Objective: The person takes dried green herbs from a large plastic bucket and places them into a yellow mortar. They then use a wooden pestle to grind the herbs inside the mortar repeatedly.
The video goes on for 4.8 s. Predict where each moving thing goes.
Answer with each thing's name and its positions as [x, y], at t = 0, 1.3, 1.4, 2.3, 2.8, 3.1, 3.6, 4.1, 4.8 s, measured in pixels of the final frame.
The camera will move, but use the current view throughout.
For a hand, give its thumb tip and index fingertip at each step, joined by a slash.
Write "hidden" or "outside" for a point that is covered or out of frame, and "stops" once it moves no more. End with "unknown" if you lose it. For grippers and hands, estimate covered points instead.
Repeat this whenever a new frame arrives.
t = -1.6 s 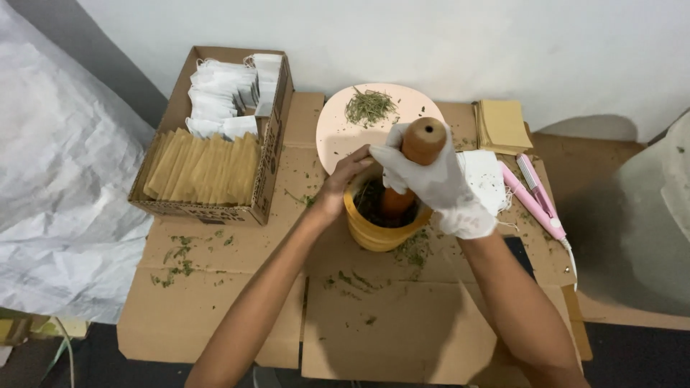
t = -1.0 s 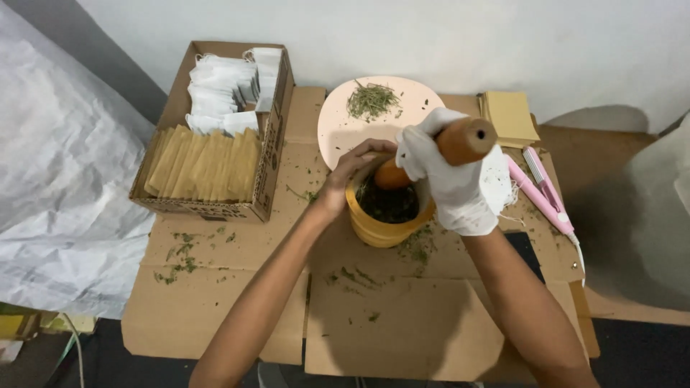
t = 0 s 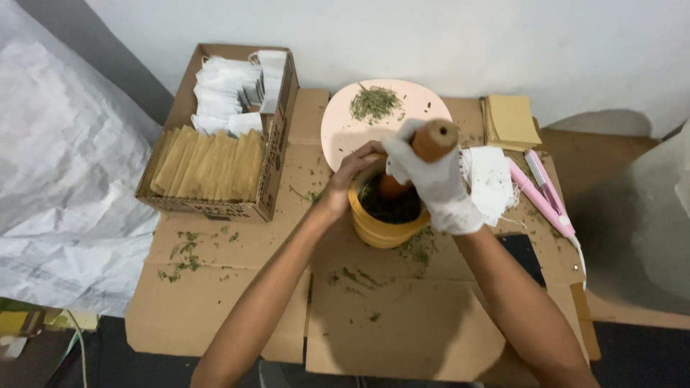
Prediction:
wooden pestle: [416, 160] [425, 169] [423, 165] [428, 162] [430, 169] [417, 164] [418, 163] [429, 160] [424, 165]
right hand: [382, 139]/[391, 157] [371, 142]/[382, 160] [371, 138]/[384, 155] [397, 132]/[406, 155] [398, 145]/[412, 166] [384, 138]/[397, 157] [388, 134]/[399, 146] [396, 132]/[403, 140] [377, 146]/[392, 154]

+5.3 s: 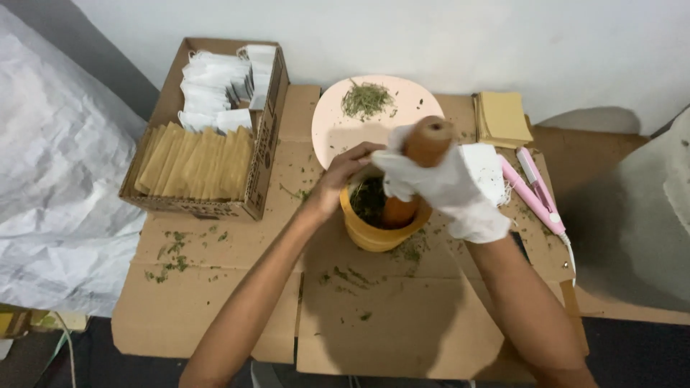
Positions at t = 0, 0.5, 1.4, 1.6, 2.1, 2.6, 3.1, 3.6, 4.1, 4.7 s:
wooden pestle: [415, 172] [401, 178] [411, 162] [417, 160] [435, 167] [414, 170] [422, 167] [426, 166] [417, 166] [411, 172]
left hand: [370, 165]/[393, 152] [354, 181]/[366, 145] [341, 181]/[366, 180] [337, 177]/[364, 175] [341, 175]/[368, 174] [340, 178]/[368, 172] [346, 174]/[374, 169] [340, 179]/[364, 174] [345, 176]/[372, 169] [346, 171]/[378, 166]
right hand: [389, 155]/[389, 173] [356, 165]/[377, 173] [384, 139]/[397, 153] [381, 139]/[393, 153] [402, 141]/[414, 155] [379, 135]/[396, 169] [360, 140]/[385, 167] [397, 139]/[410, 150] [381, 144]/[391, 158] [374, 160]/[393, 172]

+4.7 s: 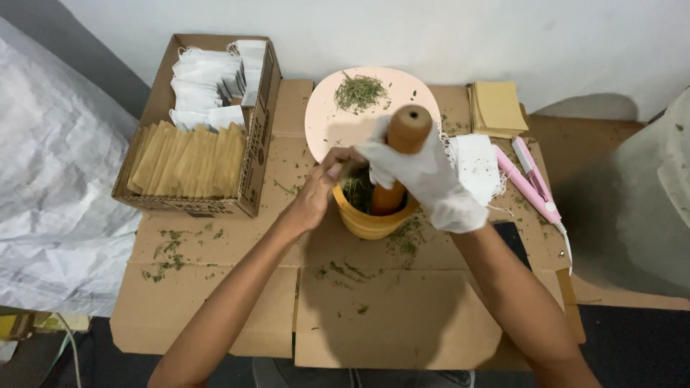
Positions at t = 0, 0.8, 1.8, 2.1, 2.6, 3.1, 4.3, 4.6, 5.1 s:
wooden pestle: [400, 162] [412, 163] [416, 158] [398, 161] [398, 151] [390, 162] [412, 147] [397, 152] [416, 146]
left hand: [336, 162]/[369, 157] [340, 162]/[367, 155] [334, 168]/[360, 163] [334, 172]/[357, 169] [338, 167]/[364, 164] [336, 167]/[359, 166] stops
right hand: [362, 150]/[381, 162] [362, 141]/[376, 154] [380, 141]/[396, 158] [362, 136]/[380, 156] [367, 125]/[380, 125] [350, 147]/[364, 163] [392, 111]/[398, 143] [356, 138]/[374, 149] [380, 122]/[399, 145]

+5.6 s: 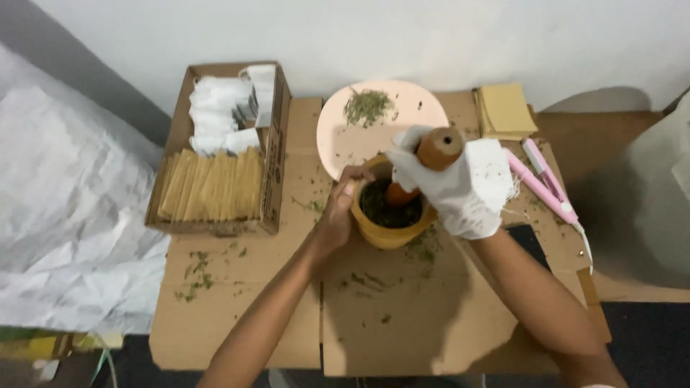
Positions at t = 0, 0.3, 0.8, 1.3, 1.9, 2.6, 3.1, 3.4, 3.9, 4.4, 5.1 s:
wooden pestle: [422, 169] [424, 164] [420, 171] [418, 173] [421, 177] [420, 174] [409, 180] [410, 181] [425, 175] [429, 178] [430, 181]
left hand: [344, 183]/[368, 178] [350, 176]/[376, 173] [348, 184]/[375, 179] [345, 187]/[376, 181] [366, 251]/[377, 182] [379, 253]/[372, 179] stops
right hand: [379, 151]/[394, 162] [389, 153]/[402, 160] [401, 149]/[413, 153] [378, 171]/[395, 162] [381, 161]/[401, 175] [384, 160]/[397, 165] [393, 154]/[403, 168] [375, 170]/[394, 181] [388, 158]/[399, 169] [399, 154]/[410, 166] [403, 164]/[418, 177]

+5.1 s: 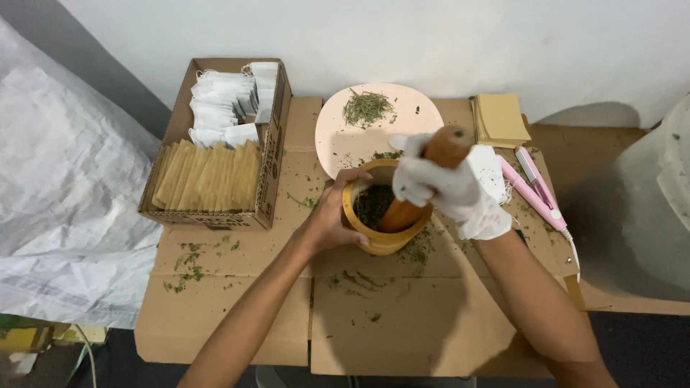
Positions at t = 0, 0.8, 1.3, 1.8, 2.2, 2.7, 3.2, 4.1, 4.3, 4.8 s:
wooden pestle: [425, 179] [399, 181] [405, 183] [407, 180] [406, 176] [407, 175] [402, 183] [418, 172] [412, 178] [411, 177]
left hand: [376, 249]/[368, 181] [383, 252]/[368, 182] [378, 250]/[367, 182] [378, 249]/[367, 180] [381, 250]/[368, 182] [381, 251]/[367, 180] [380, 250]/[364, 181] [376, 238]/[373, 155] [371, 242]/[373, 160] [367, 240]/[368, 175]
right hand: [399, 160]/[412, 174] [368, 165]/[380, 170] [369, 178]/[385, 183] [370, 165]/[382, 176] [372, 168]/[387, 169] [366, 155]/[386, 176] [361, 175]/[372, 183] [381, 162]/[397, 170] [375, 174]/[386, 170] [380, 169]/[398, 176]

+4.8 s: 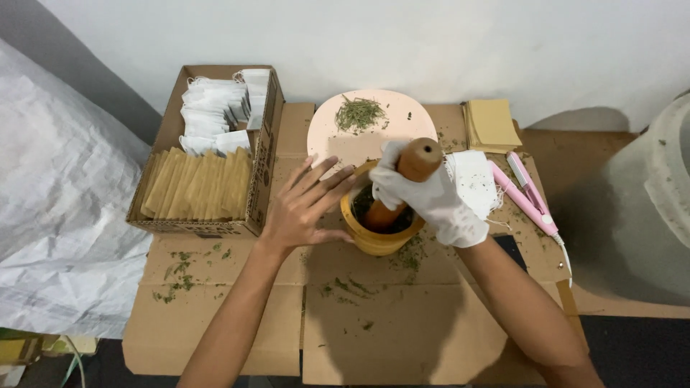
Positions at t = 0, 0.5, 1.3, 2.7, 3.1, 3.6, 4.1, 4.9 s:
wooden pestle: [401, 184] [407, 178] [386, 178] [389, 175] [387, 176] [399, 177] [407, 173] [402, 177]
yellow mortar: [382, 213] [384, 213] [349, 209] [357, 211] [361, 211] [380, 216] stops
left hand: [359, 247]/[359, 181] [359, 240]/[358, 181] [336, 230]/[333, 158] [332, 199]/[343, 163] [336, 199]/[349, 164] [358, 201]/[368, 169] [356, 244]/[368, 177] [367, 243]/[363, 181]
right hand: [370, 176]/[388, 183] [368, 168]/[382, 183] [352, 180]/[365, 170] [367, 144]/[384, 160] [354, 160]/[371, 176] [363, 164]/[382, 179] [363, 160]/[383, 178] [370, 159]/[384, 169]

